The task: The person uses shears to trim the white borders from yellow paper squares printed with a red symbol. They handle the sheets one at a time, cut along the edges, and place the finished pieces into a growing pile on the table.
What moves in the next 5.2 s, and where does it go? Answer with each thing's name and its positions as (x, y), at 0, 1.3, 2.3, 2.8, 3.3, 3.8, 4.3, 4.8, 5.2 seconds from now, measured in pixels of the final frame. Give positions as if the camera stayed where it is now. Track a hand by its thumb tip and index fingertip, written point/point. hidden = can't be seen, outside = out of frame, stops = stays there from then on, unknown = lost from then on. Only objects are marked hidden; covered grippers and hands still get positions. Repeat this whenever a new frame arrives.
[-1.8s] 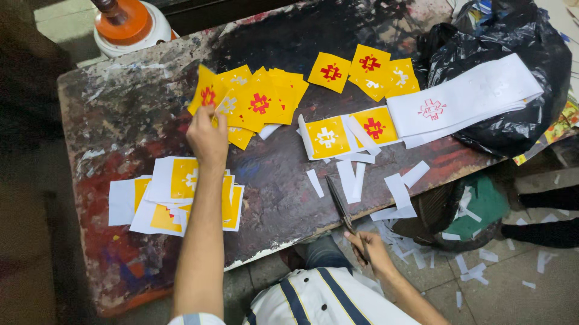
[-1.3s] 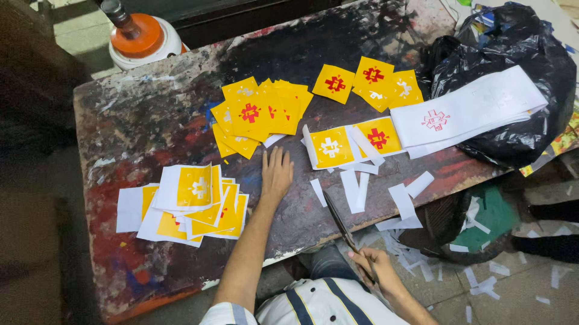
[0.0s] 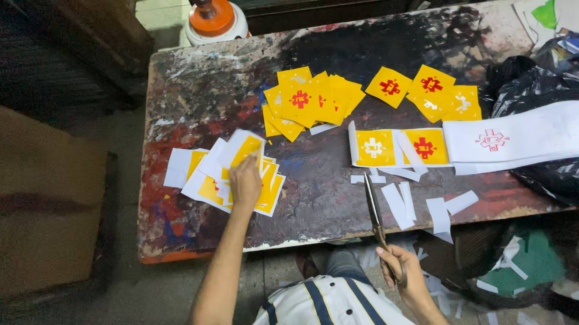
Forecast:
metal shears: (379, 233) (373, 265) (365, 251) (356, 246) (354, 244) (353, 239) (348, 227) (388, 223) (384, 235)
yellow paper square with white symbol: (244, 152) (319, 200) (317, 204) (317, 206) (317, 205) (316, 205) (314, 204) (323, 188) (317, 192)
left hand: (259, 166)/(260, 159) (338, 211)/(330, 214) (335, 211)/(328, 213) (334, 209)/(328, 212) (334, 208)/(328, 212) (333, 208)/(327, 211) (332, 208)/(326, 211) (328, 210)/(327, 204) (329, 219)/(318, 202)
right hand: (380, 250)/(385, 264) (371, 277)/(385, 291) (360, 262)/(373, 276) (351, 255)/(367, 270) (352, 255)/(368, 271) (350, 253)/(366, 268) (342, 229)/(355, 246) (383, 232)/(386, 251) (382, 248)/(387, 266)

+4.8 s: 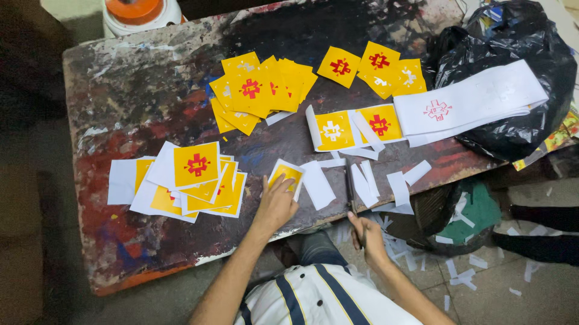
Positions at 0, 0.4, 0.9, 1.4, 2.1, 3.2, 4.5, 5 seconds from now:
metal shears: (353, 206) (351, 218) (355, 216) (338, 221) (335, 224) (323, 229) stops
yellow paper square with white symbol: (285, 181) (280, 186) (276, 184) (278, 187) (272, 187) stops
wide white paper strip: (318, 185) (318, 185) (369, 177) stops
left hand: (293, 204)/(292, 197) (295, 212)/(283, 196) (294, 193)/(294, 182) (303, 193)/(293, 186) (289, 182)/(284, 178) (291, 193)/(285, 190) (286, 201)/(279, 202) (291, 203)/(283, 197)
right hand: (350, 215)/(354, 233) (350, 231)/(357, 247) (352, 227)/(351, 244) (340, 234)/(346, 251) (335, 237)/(346, 250) (324, 240)/(338, 253) stops

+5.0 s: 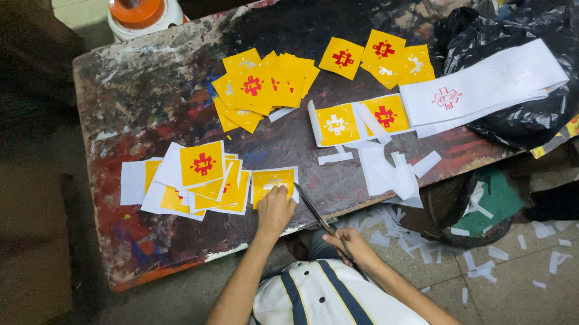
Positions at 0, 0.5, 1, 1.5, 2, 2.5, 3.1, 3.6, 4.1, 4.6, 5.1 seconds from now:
metal shears: (324, 224) (329, 223) (337, 235) (336, 232) (326, 221) (327, 221) (327, 222) (325, 215) (317, 204) (315, 199) (341, 197)
yellow paper square with white symbol: (274, 188) (277, 187) (285, 182) (284, 183) (284, 183) (284, 182) (283, 182) (282, 181) (281, 181) (281, 183) (294, 177)
left hand: (292, 199)/(285, 194) (294, 190)/(292, 190) (300, 183)/(300, 184) (301, 185)/(300, 186) (300, 184)/(300, 184) (298, 184)/(296, 185) (298, 185)/(297, 185) (298, 186)/(296, 186) (297, 186)/(296, 187) (298, 186)/(296, 186) (302, 197)/(296, 196)
right hand: (325, 236)/(340, 247) (332, 236)/(345, 249) (338, 245)/(352, 261) (338, 244)/(350, 259) (325, 229)/(340, 244) (325, 231)/(342, 245) (323, 231)/(339, 242) (321, 222)/(336, 236) (314, 213)/(330, 226) (309, 205)/(325, 218) (339, 206)/(348, 224)

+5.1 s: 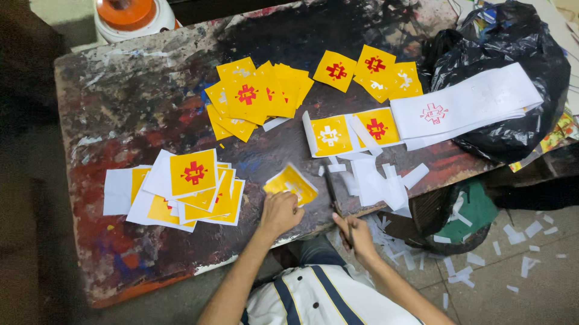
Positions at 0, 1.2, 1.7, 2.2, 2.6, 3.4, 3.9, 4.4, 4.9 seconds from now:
metal shears: (337, 208) (340, 227) (336, 228) (332, 234) (333, 232) (330, 238) (327, 235) (323, 227) (319, 223)
left hand: (298, 208)/(292, 207) (320, 206)/(306, 188) (310, 203)/(305, 191) (308, 199)/(302, 198) (307, 198)/(301, 201) (305, 195)/(301, 195) stops
right hand: (335, 217)/(344, 234) (342, 242)/(350, 258) (338, 244)/(347, 259) (333, 249)/(345, 264) (333, 245)/(345, 259) (328, 251)/(341, 268) (322, 243)/(337, 258) (319, 236)/(335, 251) (314, 230)/(328, 246)

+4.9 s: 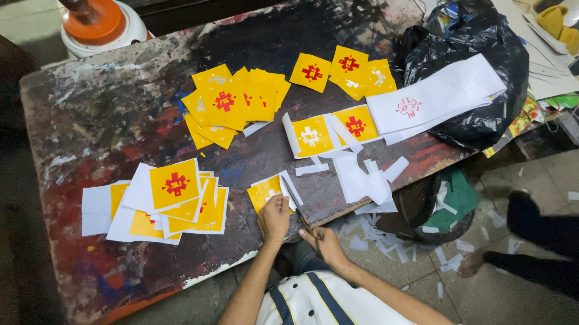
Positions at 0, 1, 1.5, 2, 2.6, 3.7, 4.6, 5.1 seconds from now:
metal shears: (306, 224) (326, 219) (316, 225) (312, 229) (311, 232) (318, 229) (314, 228) (309, 234)
left hand: (287, 198)/(284, 198) (271, 216)/(265, 207) (288, 198)/(273, 187) (283, 197)/(277, 192) (286, 199)/(276, 194) (281, 198)/(278, 194) (274, 189)/(271, 188) (272, 187)/(271, 186)
right hand: (302, 231)/(316, 246) (328, 231)/(338, 248) (319, 237)/(329, 252) (315, 241)/(326, 257) (311, 242)/(322, 257) (323, 240)/(332, 254) (318, 242)/(327, 258) (311, 244)/(322, 262)

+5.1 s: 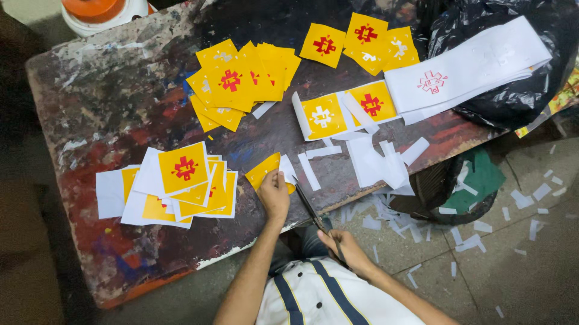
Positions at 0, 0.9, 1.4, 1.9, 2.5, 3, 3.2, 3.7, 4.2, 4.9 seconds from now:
metal shears: (318, 222) (308, 216) (308, 216) (300, 204) (306, 203) (336, 184) (315, 174) (311, 140) (314, 146) (314, 146)
narrow white paper strip: (309, 172) (309, 172) (309, 172) (309, 172) (309, 172) (309, 172) (309, 172) (309, 172) (309, 172) (329, 181)
short white paper strip: hidden (288, 168) (287, 167) (287, 167) (288, 173) (305, 176) stops
right hand: (321, 233)/(332, 251) (305, 221)/(319, 239) (304, 224)/(322, 240) (297, 210)/(313, 226) (308, 211)/(321, 225) (333, 196)/(349, 205) (317, 188)/(331, 189) (320, 159)/(328, 150) (303, 204)/(304, 181) (346, 203)/(351, 192)

